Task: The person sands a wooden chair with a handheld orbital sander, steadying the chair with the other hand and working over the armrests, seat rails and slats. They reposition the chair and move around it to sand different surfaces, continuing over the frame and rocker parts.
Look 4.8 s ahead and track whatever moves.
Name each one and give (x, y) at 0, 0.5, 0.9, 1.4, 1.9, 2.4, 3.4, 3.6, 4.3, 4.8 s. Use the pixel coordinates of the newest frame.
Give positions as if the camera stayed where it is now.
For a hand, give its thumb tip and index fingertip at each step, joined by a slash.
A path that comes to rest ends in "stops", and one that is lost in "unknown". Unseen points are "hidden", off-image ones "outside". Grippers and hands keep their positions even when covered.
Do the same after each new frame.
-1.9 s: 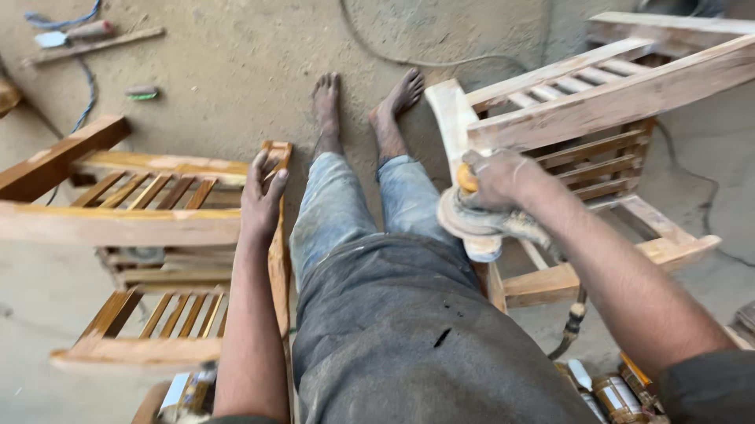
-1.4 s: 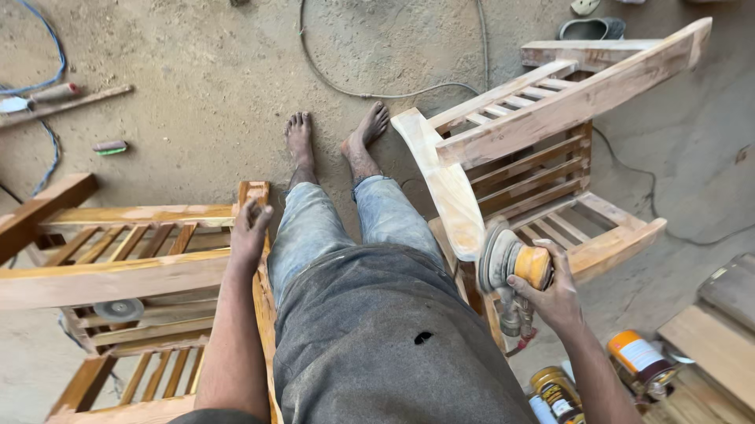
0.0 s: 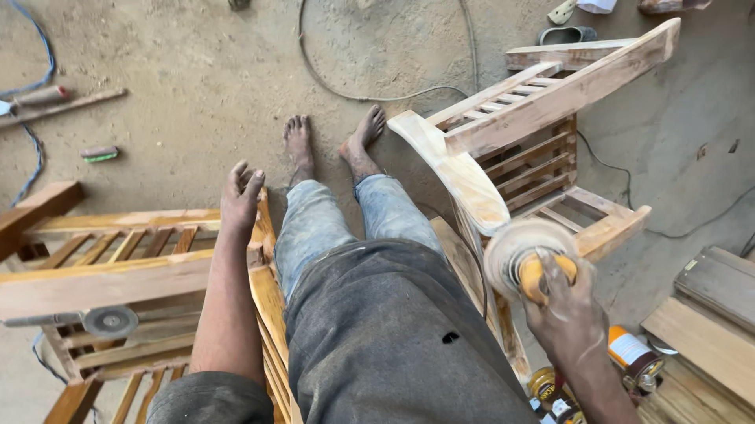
orbital sander with orange top: (534, 266) (544, 210) (570, 232) (545, 205) (550, 204) (560, 210) (530, 204) (530, 208) (503, 195) (607, 232)
left hand: (269, 154)/(248, 141) (250, 249)/(234, 240) (262, 285)/(246, 274) (337, 253)/(311, 227) (328, 349)/(303, 345) (324, 356)/(313, 352) (324, 358)/(314, 354) (325, 360)/(314, 355) (311, 354)/(305, 351) (323, 334)/(300, 320)
right hand: (526, 296)/(552, 254) (529, 216)/(518, 179) (579, 213)/(558, 199) (535, 209)/(537, 183) (541, 209)/(530, 179) (540, 209)/(522, 174) (527, 208)/(517, 168) (525, 216)/(520, 177) (500, 200)/(489, 163) (601, 257)/(612, 196)

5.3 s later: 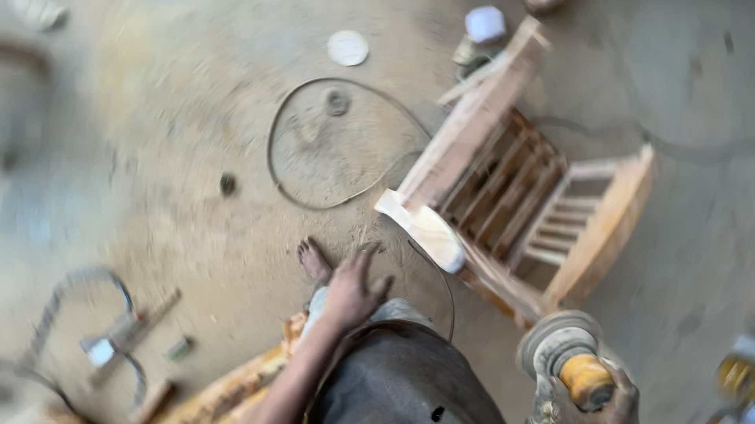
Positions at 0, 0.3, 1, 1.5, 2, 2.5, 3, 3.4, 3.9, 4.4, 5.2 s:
orbital sander with orange top: (573, 367) outside (490, 309) (477, 288) (526, 328) (488, 300) (510, 315) (545, 346) (480, 306) (565, 351) (573, 362)
left hand: (387, 281)/(373, 246) (466, 337)/(468, 289) (520, 375)/(471, 304) (517, 303)/(464, 265) (574, 349)/(520, 300) (495, 313)/(479, 278) (533, 302)/(514, 297) (566, 335)/(550, 322) (481, 301)/(472, 272) (563, 359)/(556, 329) (560, 354)/(557, 336)
right hand: (553, 371)/(599, 359) outside (482, 339)/(506, 305) (478, 285)/(483, 256) (524, 332)/(531, 302) (484, 319)/(493, 289) (521, 321)/(518, 296) (550, 360)/(543, 326) (482, 318)/(500, 296) (553, 353)/(592, 338) (578, 359)/(605, 352)

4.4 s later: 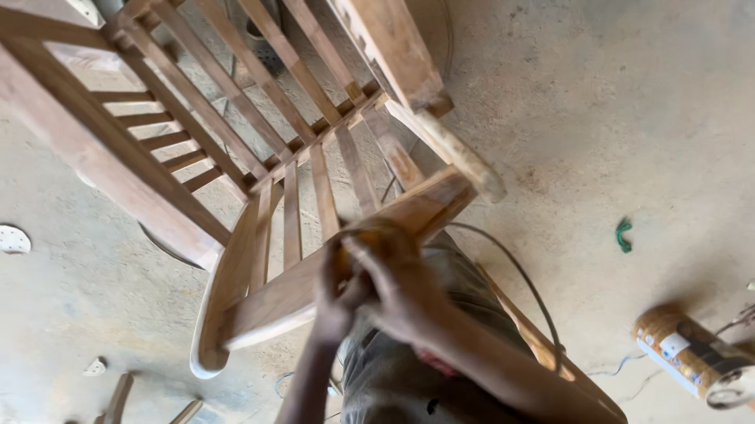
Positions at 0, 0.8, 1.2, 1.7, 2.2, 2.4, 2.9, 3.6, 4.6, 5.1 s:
orbital sander with orange top: (368, 257) (413, 217) (402, 241) (364, 274) (400, 266) (459, 237) (341, 312) (440, 263) (453, 251) (433, 249)
left hand: (372, 269)/(362, 218) (391, 233)/(388, 199) (392, 258)/(381, 223) (369, 303)/(350, 261) (409, 291)/(395, 258) (480, 265)/(470, 225) (354, 342)/(338, 316) (471, 273)/(460, 237) (475, 269)/(466, 239) (455, 257)/(447, 239)
right hand: (356, 282)/(355, 231) (392, 238)/(406, 191) (392, 271)/(397, 225) (375, 308)/(356, 273) (422, 280)/(418, 259) (476, 251)/(483, 226) (352, 352)/(344, 329) (467, 283)/(468, 248) (473, 277)/(480, 246) (449, 272)/(463, 232)

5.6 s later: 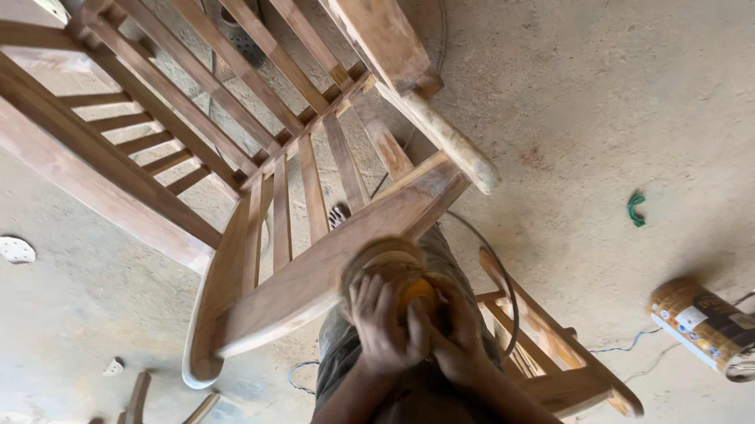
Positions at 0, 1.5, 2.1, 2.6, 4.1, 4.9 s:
orbital sander with orange top: (399, 290) (438, 242) (446, 231) (362, 291) (456, 200) (422, 208)
left hand: (420, 296)/(413, 275) (461, 256)/(456, 237) (466, 245)/(460, 232) (398, 313)/(349, 293) (485, 222)/(437, 192) (442, 222)/(399, 194)
right hand: (423, 313)/(431, 271) (461, 270)/(469, 229) (478, 239)/(483, 209) (402, 297)/(391, 270) (488, 203)/(472, 162) (448, 222)/(422, 173)

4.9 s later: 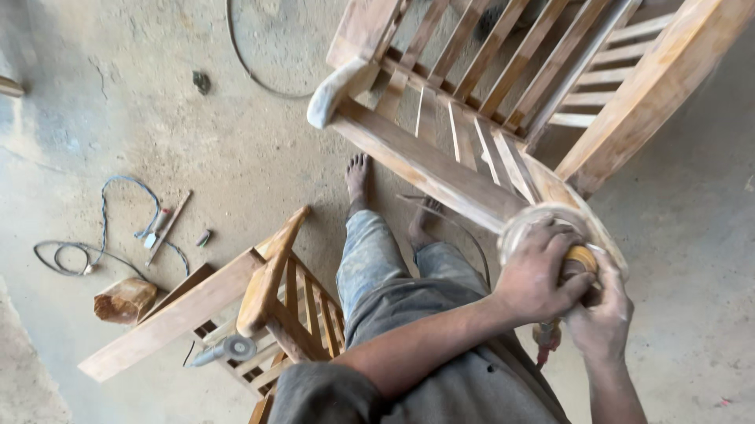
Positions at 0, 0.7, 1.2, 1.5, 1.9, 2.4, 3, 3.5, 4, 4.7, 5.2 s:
orbital sander with orange top: (562, 254) (467, 227) (463, 202) (507, 237) (475, 220) (442, 207) (429, 192) (441, 187) (373, 157) (508, 240) (397, 206)
left hand: (582, 277)/(570, 233) (476, 255)/(465, 212) (477, 226)/(465, 185) (515, 260)/(510, 215) (478, 245)/(476, 198) (442, 225)/(444, 179) (439, 199)/(428, 161) (449, 197)/(440, 163) (383, 165)/(376, 134) (517, 262)/(515, 222) (412, 235)/(381, 184)
right hand: (553, 277)/(586, 242) (465, 258)/(484, 218) (468, 238)/(495, 197) (501, 261)/(531, 225) (466, 245)/(494, 209) (438, 237)/(466, 197) (422, 207)/(447, 166) (431, 210)/(460, 165) (375, 183)/(379, 131) (488, 261)/(532, 233) (388, 234)/(411, 201)

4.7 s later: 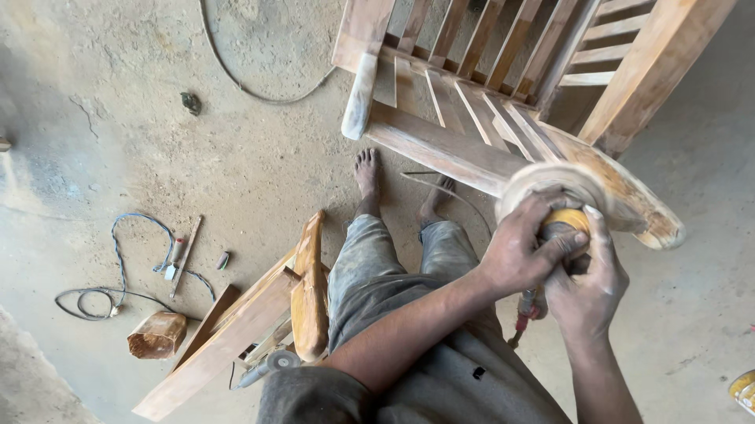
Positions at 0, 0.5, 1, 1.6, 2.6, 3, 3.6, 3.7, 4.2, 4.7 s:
orbital sander with orange top: (562, 219) (440, 203) (421, 164) (440, 170) (429, 150) (436, 165) (492, 173) (464, 159) (433, 141) (537, 187)
left hand: (577, 240)/(566, 199) (461, 231)/(419, 184) (448, 196)/(406, 155) (453, 187)/(408, 145) (451, 179)/(409, 141) (465, 192)/(419, 151) (513, 197)/(466, 160) (486, 180)/(436, 143) (456, 158)/(408, 123) (562, 209)/(509, 165)
right hand: (541, 243)/(586, 208) (434, 233)/(457, 196) (440, 198)/(441, 156) (444, 196)/(442, 144) (451, 185)/(445, 138) (457, 197)/(449, 149) (509, 203)/(505, 153) (484, 185)/(474, 141) (452, 163)/(440, 117) (551, 205)/(548, 168)

